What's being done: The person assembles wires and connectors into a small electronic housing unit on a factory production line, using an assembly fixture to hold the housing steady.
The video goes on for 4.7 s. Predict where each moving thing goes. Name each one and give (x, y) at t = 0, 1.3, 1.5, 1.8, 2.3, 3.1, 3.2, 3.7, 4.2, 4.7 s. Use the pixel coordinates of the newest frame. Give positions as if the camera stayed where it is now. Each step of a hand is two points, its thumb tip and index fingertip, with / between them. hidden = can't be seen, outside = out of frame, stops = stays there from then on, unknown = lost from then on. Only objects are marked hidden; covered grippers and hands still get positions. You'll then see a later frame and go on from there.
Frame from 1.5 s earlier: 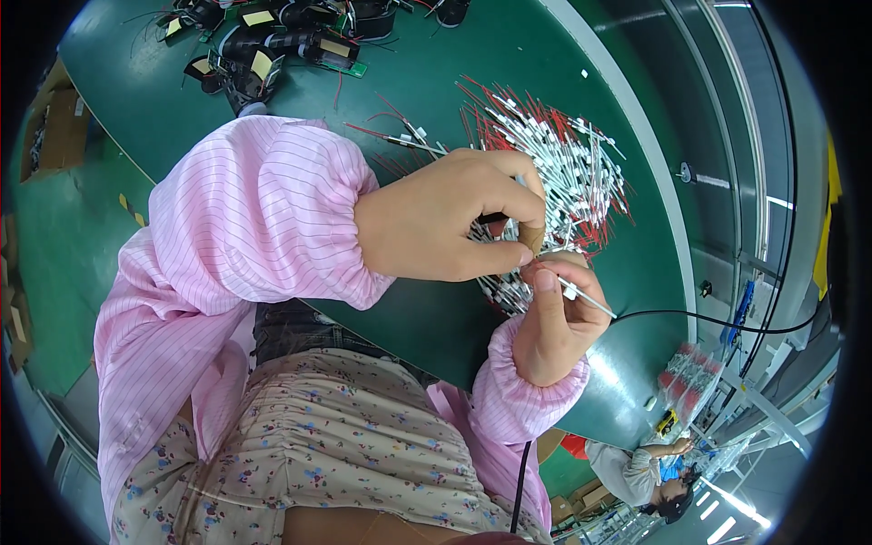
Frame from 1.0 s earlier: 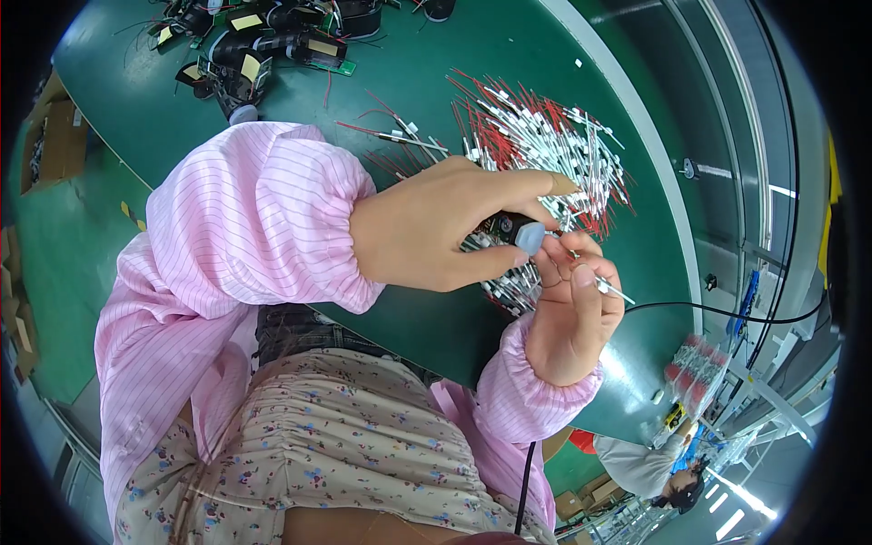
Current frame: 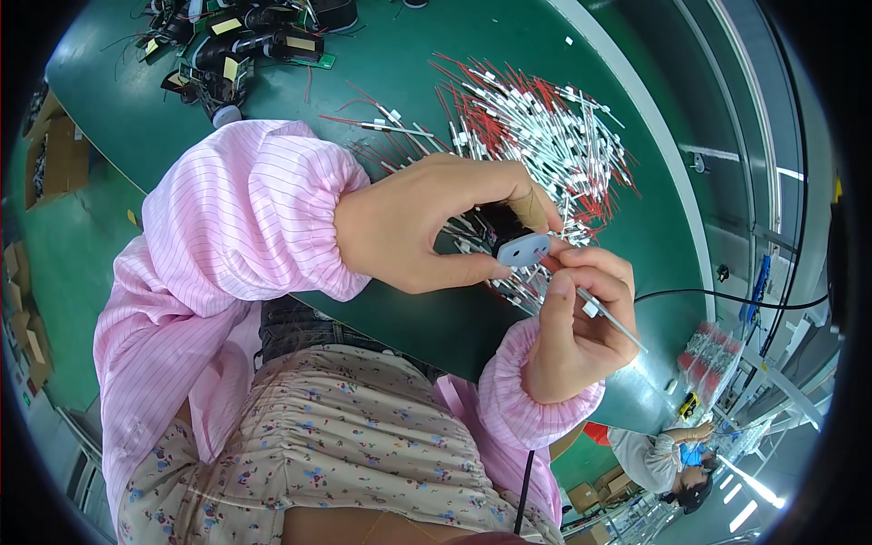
black housing with gray end cap: (512, 238) (509, 247) (506, 248) (504, 250) (503, 249) (497, 253) stops
white-sleeved red wire with connector: (594, 307) (591, 308) (589, 311) (584, 319) (575, 319) (572, 320) (571, 320) (571, 314) (567, 316) (564, 315)
left hand: (498, 268)/(535, 228) (493, 275)/(530, 248) (490, 277)/(527, 247) (479, 280)/(524, 248) (471, 281)/(524, 248) unknown
right hand: (547, 274)/(564, 271) (545, 283)/(561, 276) (543, 284)/(558, 276) (537, 288)/(558, 281) (530, 292)/(555, 281) (527, 293)/(553, 280) (527, 293)/(551, 281) (529, 291)/(551, 283) (534, 289)/(549, 283) (534, 285)/(544, 281)

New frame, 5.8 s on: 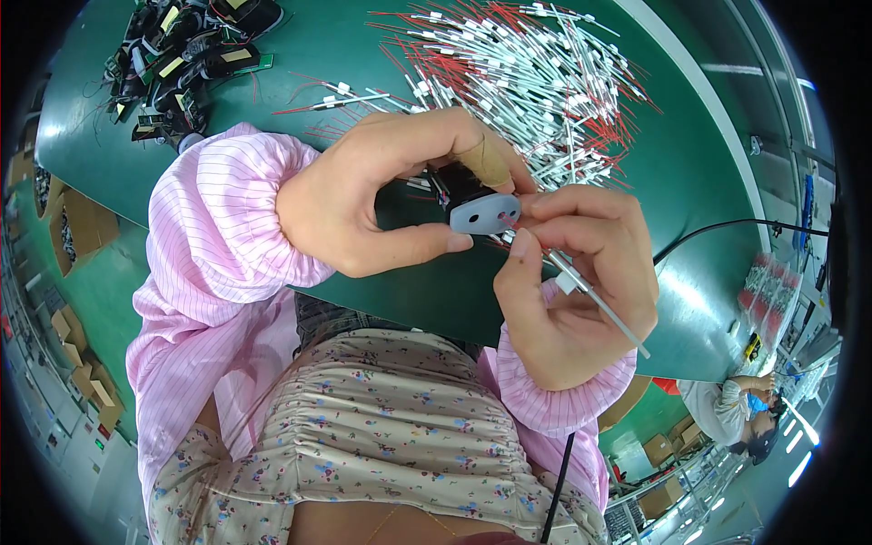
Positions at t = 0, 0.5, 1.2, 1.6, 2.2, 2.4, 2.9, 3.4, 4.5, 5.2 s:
black housing with gray end cap: (474, 203) (477, 204) (468, 185) (471, 192) (482, 177) (526, 183) outside outside (672, 6) (692, 4)
white-sleeved red wire with connector: (568, 278) (570, 274) (493, 187) (496, 200) (460, 172) (505, 172) (545, 23) outside outside outside
black housing with gray end cap: hidden hidden hidden hidden hidden hidden hidden outside (342, 33) (345, 31)
left hand: (450, 239)/(495, 197) (449, 237)/(500, 193) (470, 238)/(498, 163) (469, 215)/(496, 171) (472, 200)/(502, 151) (472, 138)/(476, 85) (276, 14)/outside (378, 41)/outside outside (367, 8)/(397, 1)
right hand: (525, 240)/(539, 231) (514, 236)/(539, 226) (526, 216)/(532, 188) (519, 212)/(528, 194) (511, 204)/(519, 184) (553, 197)/(558, 193) (702, 126)/(649, 68) (485, 212)/(484, 203) (657, 42)/(672, 13) (460, 226)/(439, 197)

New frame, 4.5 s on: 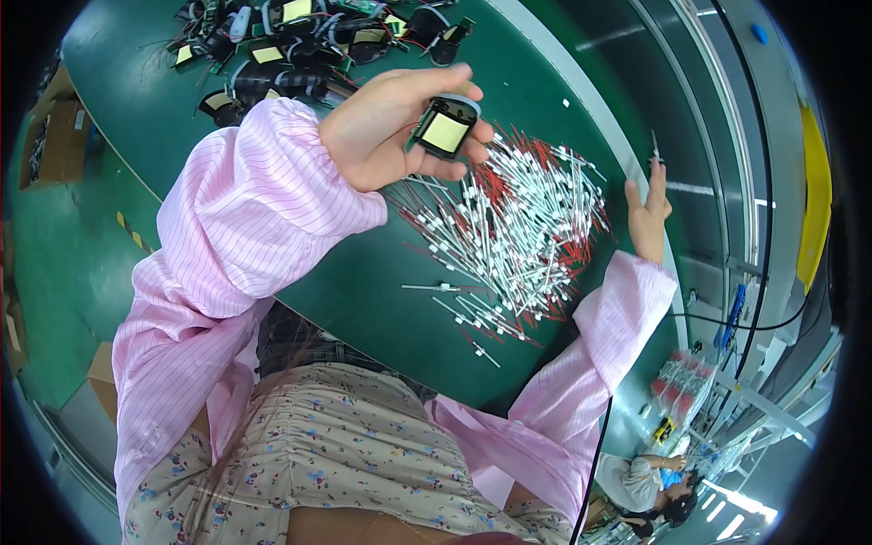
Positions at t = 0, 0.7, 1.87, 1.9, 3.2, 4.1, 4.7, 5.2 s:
black housing with gray end cap: (657, 165) (672, 196) stops
white-sleeved red wire with connector: (655, 150) (674, 183) stops
black housing with gray end cap: (446, 127) (460, 135) (492, 222) (494, 222) (498, 270) stops
white-sleeved red wire with connector: (444, 287) (453, 283) (560, 294) (561, 295) (566, 321) (546, 318) stops
left hand: (465, 69)/(488, 102) (490, 132)/(502, 131) (499, 280)/(494, 273) (499, 279)/(494, 272) (489, 293)/(541, 240) (481, 288)/(549, 222) (479, 290)/(562, 229) (480, 291)/(541, 242)
right hand: (632, 184)/(653, 161) (462, 299)/(457, 274) (542, 302)/(551, 286) (543, 303)/(555, 286) (526, 301)/(537, 299) (511, 299)/(529, 293) stops

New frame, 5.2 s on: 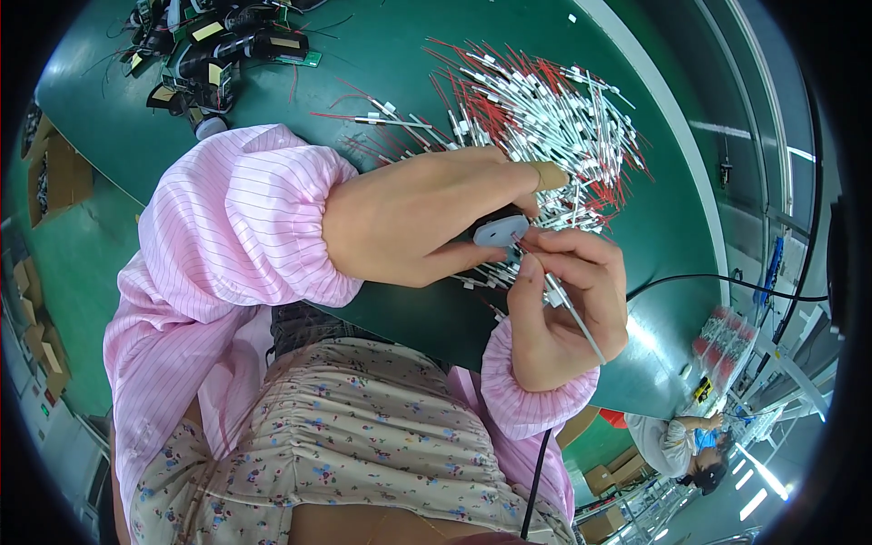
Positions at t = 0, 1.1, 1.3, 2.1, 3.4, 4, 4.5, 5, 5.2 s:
black housing with gray end cap: (497, 226) (502, 229) (493, 219) (500, 184) hidden hidden hidden hidden hidden
white-sleeved red wire with connector: (555, 294) (553, 276) (554, 254) (554, 213) hidden hidden hidden hidden hidden
black housing with gray end cap: hidden hidden hidden hidden hidden hidden outside (511, 38) (524, 68)
left hand: (484, 250)/(553, 183) (488, 261)/(548, 200) (487, 263)/(531, 203) (517, 227)/(521, 203) outside outside outside (523, 52)/(528, 14) (522, 79)/(538, 39)
right hand: (518, 261)/(541, 251) (515, 250)/(539, 231) (545, 256)/(560, 232) (549, 228)/(546, 219) (677, 135)/(655, 120) (527, 195)/(527, 165) (583, 230)/(587, 184) (625, 236)/(629, 182) (632, 215)/(623, 176)

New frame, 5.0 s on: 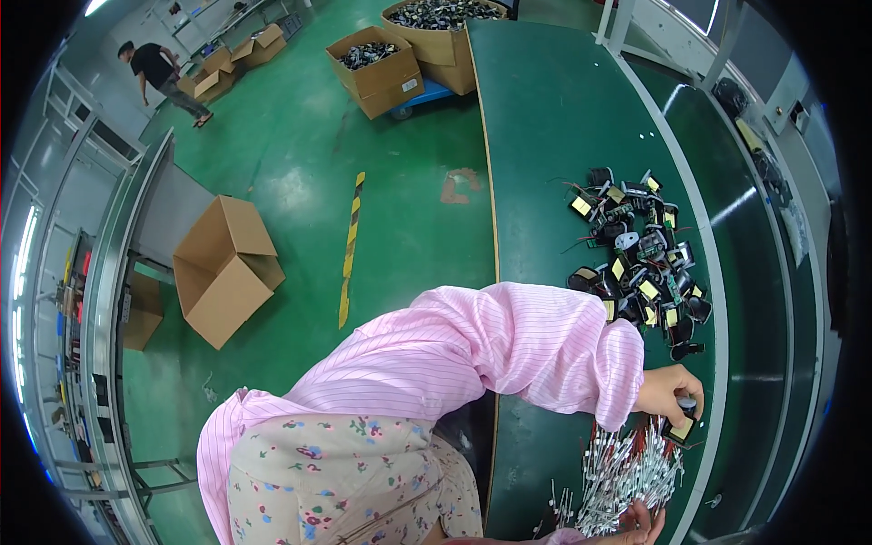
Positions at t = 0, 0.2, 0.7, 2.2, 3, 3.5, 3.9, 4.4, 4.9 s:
black housing with gray end cap: (680, 421) (669, 437) (668, 450) (628, 449) (620, 468) (598, 485) stops
white-sleeved red wire with connector: hidden hidden hidden (614, 509) (620, 538) (609, 539) (608, 536) (611, 529) (607, 528)
left hand: (678, 430)/(694, 416) (665, 440)/(686, 428) (666, 451)/(688, 455) (616, 481)/(622, 478) (611, 489)/(631, 491) (598, 495)/(626, 489) stops
right hand: (645, 522)/(661, 506) (649, 520)/(657, 506) (630, 513)/(637, 501) (603, 510)/(620, 508) (616, 520)/(624, 518) (606, 516)/(612, 521) (601, 513)/(611, 519) stops

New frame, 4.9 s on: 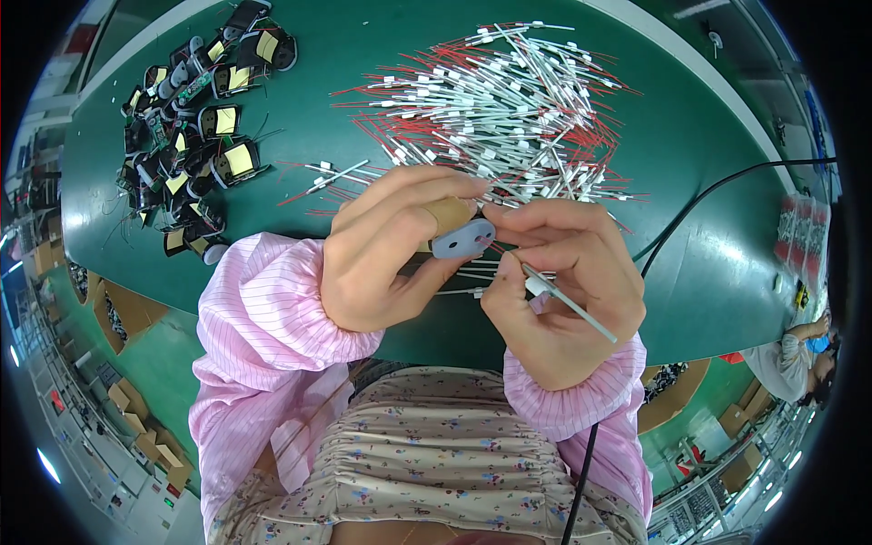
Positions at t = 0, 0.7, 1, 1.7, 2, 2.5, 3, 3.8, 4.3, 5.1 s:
black housing with gray end cap: (456, 237) (457, 239) (455, 242) (421, 247) (418, 224) (430, 238) (416, 220) outside stops
white-sleeved red wire with connector: (537, 283) (525, 292) (520, 294) (470, 246) (487, 225) (459, 246) (444, 238) outside stops
black housing with gray end cap: hidden hidden hidden hidden hidden hidden hidden hidden (252, 151) (414, 218)
white-sleeved red wire with connector: hidden hidden hidden hidden hidden hidden hidden (465, 294) (454, 263) (514, 264)
left hand: (471, 241)/(468, 211) (467, 239)/(468, 211) (466, 240)/(471, 206) (451, 260)/(476, 199) (452, 253)/(473, 191) (458, 249)/(470, 216) (446, 224)/(449, 189) (224, 159)/(208, 155) (252, 148)/(213, 92) (431, 247)/(460, 257)
right hand: (498, 262)/(521, 253) (496, 257)/(523, 254) (500, 260)/(524, 255) (516, 251)/(509, 216) (527, 228)/(522, 209) (517, 244)/(512, 227) (518, 226)/(518, 213) (479, 289)/(462, 285) (470, 269)/(458, 257) (518, 278)/(523, 252)

